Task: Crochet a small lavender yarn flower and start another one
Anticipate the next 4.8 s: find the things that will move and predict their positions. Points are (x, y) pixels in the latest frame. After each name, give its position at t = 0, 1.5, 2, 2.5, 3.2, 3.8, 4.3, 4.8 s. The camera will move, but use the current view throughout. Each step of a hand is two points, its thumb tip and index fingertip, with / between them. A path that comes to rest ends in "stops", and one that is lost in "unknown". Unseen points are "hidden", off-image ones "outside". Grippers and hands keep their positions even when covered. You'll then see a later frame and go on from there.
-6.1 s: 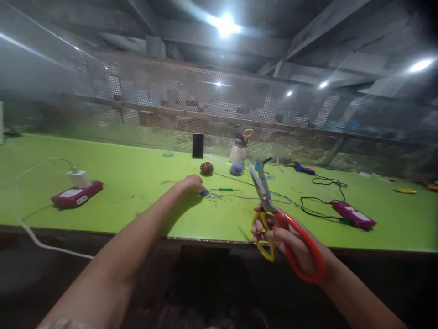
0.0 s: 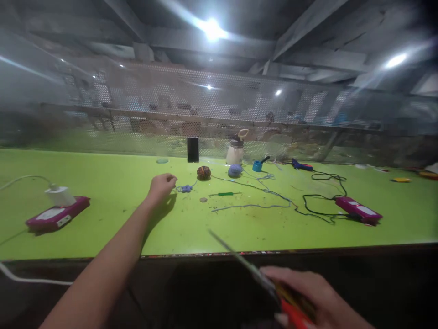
small lavender crocheted flower: (186, 188) (186, 188) (184, 190) (190, 190) (214, 182) (184, 187) stops
green-handled crochet hook: (225, 194) (225, 194) hidden hidden hidden (224, 191) (228, 186) (231, 181)
lavender yarn strand: (246, 206) (246, 206) (246, 206) (246, 206) (246, 206) (246, 206) (246, 206) (225, 193)

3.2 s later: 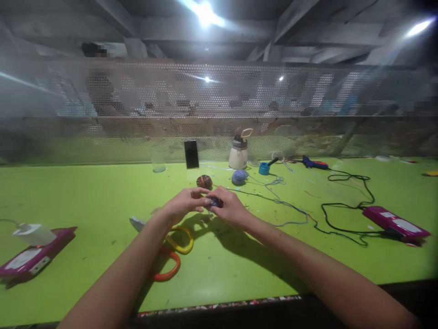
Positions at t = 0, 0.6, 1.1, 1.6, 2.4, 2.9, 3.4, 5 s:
small lavender crocheted flower: (214, 202) (181, 205) (179, 208) stops
green-handled crochet hook: hidden (228, 210) (232, 205) (236, 200) (240, 205) (237, 204) (243, 201) (243, 208)
lavender yarn strand: (285, 223) (285, 223) (285, 223) (228, 219) (226, 214) (220, 200) (226, 205) (228, 205)
left hand: (213, 200)/(214, 196) (187, 196)/(187, 194) (213, 211)/(209, 212) (222, 223)/(221, 226) (226, 221)/(225, 227) (217, 195)/(217, 204) (207, 195)/(206, 199) (216, 210)/(231, 209)
right hand: (209, 207)/(205, 200) (227, 203)/(227, 205) (224, 204)/(224, 199) (232, 203)/(234, 205) (226, 210)/(233, 214) (223, 204)/(229, 214) (231, 196)/(232, 204) (230, 207)/(230, 211)

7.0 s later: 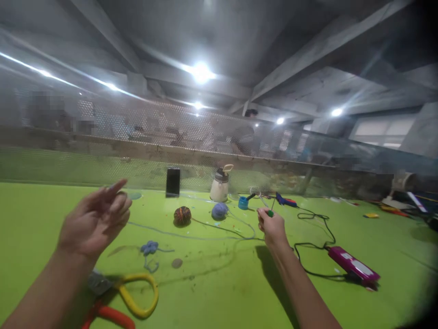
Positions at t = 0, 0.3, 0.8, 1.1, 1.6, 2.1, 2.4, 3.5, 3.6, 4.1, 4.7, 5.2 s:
green-handled crochet hook: (270, 213) (266, 213) (253, 218) (253, 218) (246, 223) (237, 228) (227, 244) (218, 250) (219, 249) (218, 235) (213, 259) (213, 271)
lavender yarn strand: (195, 198) (195, 204) (193, 210) (193, 209) (200, 217) (199, 224) (195, 239) (196, 239) (197, 241) (191, 244) (196, 262) (199, 273)
left hand: (117, 192)/(125, 196) (140, 206)/(133, 219) (145, 210)/(144, 204) (132, 200)/(143, 211) (149, 204)/(163, 216) (159, 211)/(160, 235) (179, 232)/(181, 221) (205, 245)/(202, 216) (205, 244)/(201, 218) (199, 249)/(201, 223) (200, 278)/(212, 252) (201, 289)/(213, 268)
right hand: (258, 205)/(258, 202) (253, 206)/(251, 209) (238, 215)/(242, 222) (238, 215)/(243, 223) (231, 220)/(236, 228) (222, 230)/(228, 237) (210, 250)/(218, 256) (201, 246)/(207, 258) (201, 246)/(208, 259) (214, 240)/(206, 233) (221, 258)/(209, 263) (217, 276)/(214, 280)

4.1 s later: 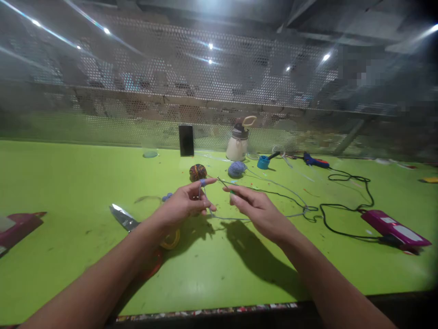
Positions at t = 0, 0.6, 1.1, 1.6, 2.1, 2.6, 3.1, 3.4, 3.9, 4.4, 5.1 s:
green-handled crochet hook: (236, 193) (230, 214) (230, 224) (240, 227) (239, 217) (239, 217) (234, 211) (234, 212) (232, 226) (228, 216) (246, 213)
lavender yarn strand: (207, 199) (213, 216) (216, 225) (214, 227) (215, 212) (216, 213) (214, 205) (213, 205) (211, 201) (208, 199) (213, 207)
left hand: (215, 204)/(216, 180) (217, 230)/(229, 208) (218, 238)/(230, 222) (219, 233)/(229, 219) (223, 215)/(225, 206) (223, 215)/(226, 203) (220, 210)/(221, 199) (219, 211)/(220, 200) (216, 207)/(220, 194) (216, 201)/(217, 185) (216, 214)/(220, 202)
right hand: (231, 198)/(222, 190) (238, 214)/(226, 217) (234, 229)/(231, 232) (232, 233)/(225, 237) (230, 222)/(222, 222) (230, 224)/(222, 222) (228, 216)/(223, 215) (226, 216)/(222, 216) (216, 213)/(219, 217) (218, 210)/(218, 215) (237, 215)/(229, 215)

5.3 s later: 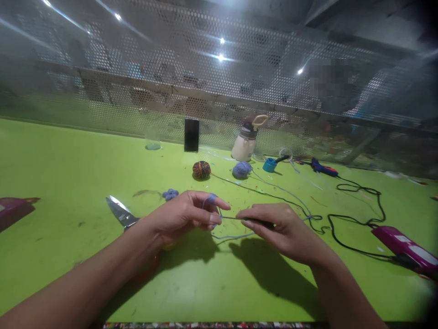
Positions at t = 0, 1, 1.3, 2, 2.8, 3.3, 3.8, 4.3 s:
green-handled crochet hook: (256, 221) (239, 220) (240, 218) (238, 221) (241, 227) (234, 231) (238, 217) (254, 214)
lavender yarn strand: (220, 212) (215, 204) (217, 207) (213, 201) (213, 199) (213, 196) (210, 196) (215, 202)
left hand: (223, 221)/(227, 209) (228, 222)/(226, 196) (219, 212)/(225, 185) (225, 209)/(220, 183) (223, 207)/(212, 166) (215, 204)/(222, 176) (226, 208)/(209, 170) (226, 211)/(215, 175)
right hand: (245, 225)/(236, 223) (233, 219)/(221, 201) (232, 219)/(220, 207) (230, 219)/(218, 206) (228, 217)/(220, 209) (222, 211)/(224, 217) (229, 212)/(229, 214) (245, 217)/(238, 215)

